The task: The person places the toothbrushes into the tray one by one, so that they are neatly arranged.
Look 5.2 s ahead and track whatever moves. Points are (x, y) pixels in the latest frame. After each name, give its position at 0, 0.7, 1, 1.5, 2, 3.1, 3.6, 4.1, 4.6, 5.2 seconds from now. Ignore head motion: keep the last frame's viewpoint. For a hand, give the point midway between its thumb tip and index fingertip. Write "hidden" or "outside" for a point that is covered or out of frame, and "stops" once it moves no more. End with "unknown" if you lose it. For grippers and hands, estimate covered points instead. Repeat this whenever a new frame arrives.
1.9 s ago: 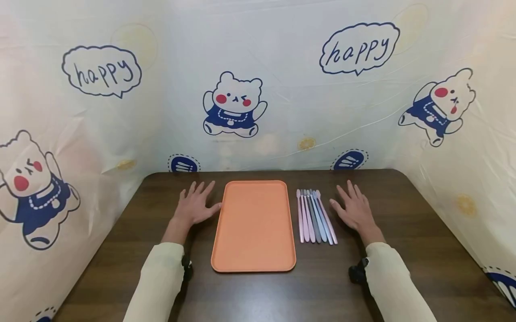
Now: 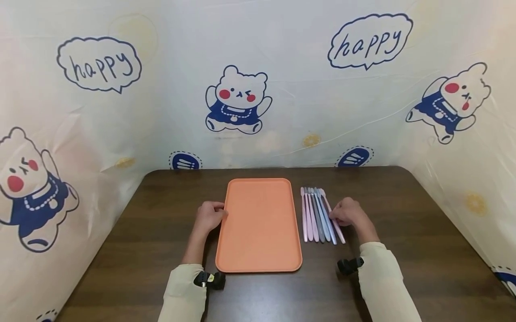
pale pink toothbrush: (332, 216) (334, 212) (331, 207) (317, 204) (305, 209) (291, 210) (287, 211) (282, 211) (276, 214) (263, 213)
right hand: (326, 218) (327, 213) (323, 209) (310, 206) (298, 210) (285, 211) (280, 211) (275, 211) (269, 214) (255, 213)

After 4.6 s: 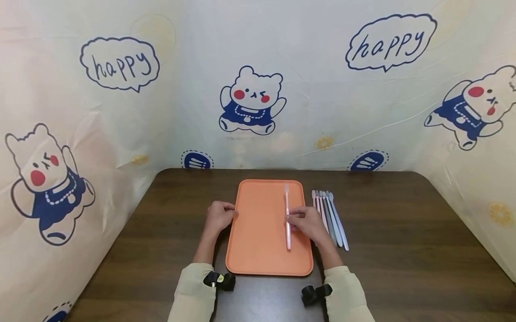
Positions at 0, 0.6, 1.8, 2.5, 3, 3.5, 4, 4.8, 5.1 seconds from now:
pale pink toothbrush: (288, 216) (275, 215) (251, 219) stops
right hand: (280, 216) (267, 215) (241, 219) (238, 221) (238, 220) (242, 217) (252, 209) (283, 206) (291, 206)

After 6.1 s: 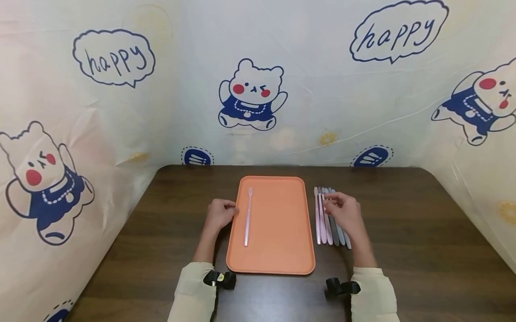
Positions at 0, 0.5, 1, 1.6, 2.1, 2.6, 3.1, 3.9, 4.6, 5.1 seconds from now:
right hand: (317, 199) (329, 199) (336, 205) (337, 212) (338, 217) (337, 220) (338, 221) (338, 222) (339, 218) (335, 215)

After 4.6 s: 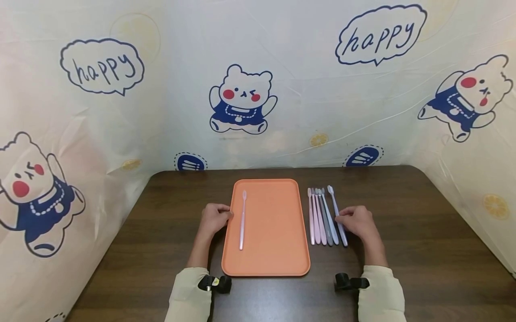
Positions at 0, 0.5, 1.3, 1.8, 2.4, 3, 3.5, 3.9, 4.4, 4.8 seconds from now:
lavender-blue toothbrush: (338, 216) (335, 212) (326, 210) (324, 209) (317, 207) (309, 208) (307, 207) (305, 205) (302, 205) (294, 208)
right hand: (332, 218) (328, 215) (319, 212) (316, 211) (309, 209) (303, 210) (299, 209) (298, 207) (295, 206) (287, 210)

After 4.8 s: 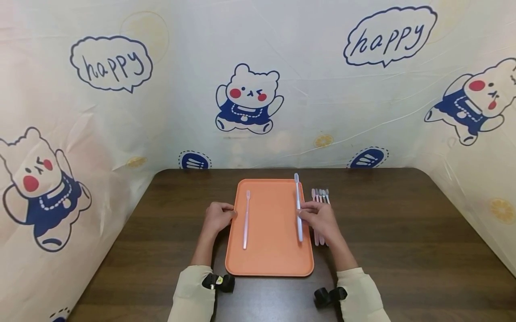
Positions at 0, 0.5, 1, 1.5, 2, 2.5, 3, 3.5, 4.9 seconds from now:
lavender-blue toothbrush: (298, 207) (292, 209) (282, 214) (274, 218) (271, 218) (262, 218) (258, 219) stops
right hand: (292, 210) (285, 212) (275, 216) (267, 219) (264, 220) (254, 220) (249, 221) stops

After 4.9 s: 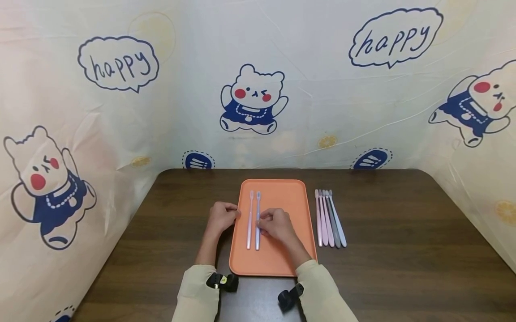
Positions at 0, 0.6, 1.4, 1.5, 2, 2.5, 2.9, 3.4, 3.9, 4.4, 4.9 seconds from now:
right hand: (251, 221) (264, 216) (275, 215) (274, 216) (281, 212) (293, 209) (302, 209) (325, 207) (334, 214) (337, 218) (340, 220)

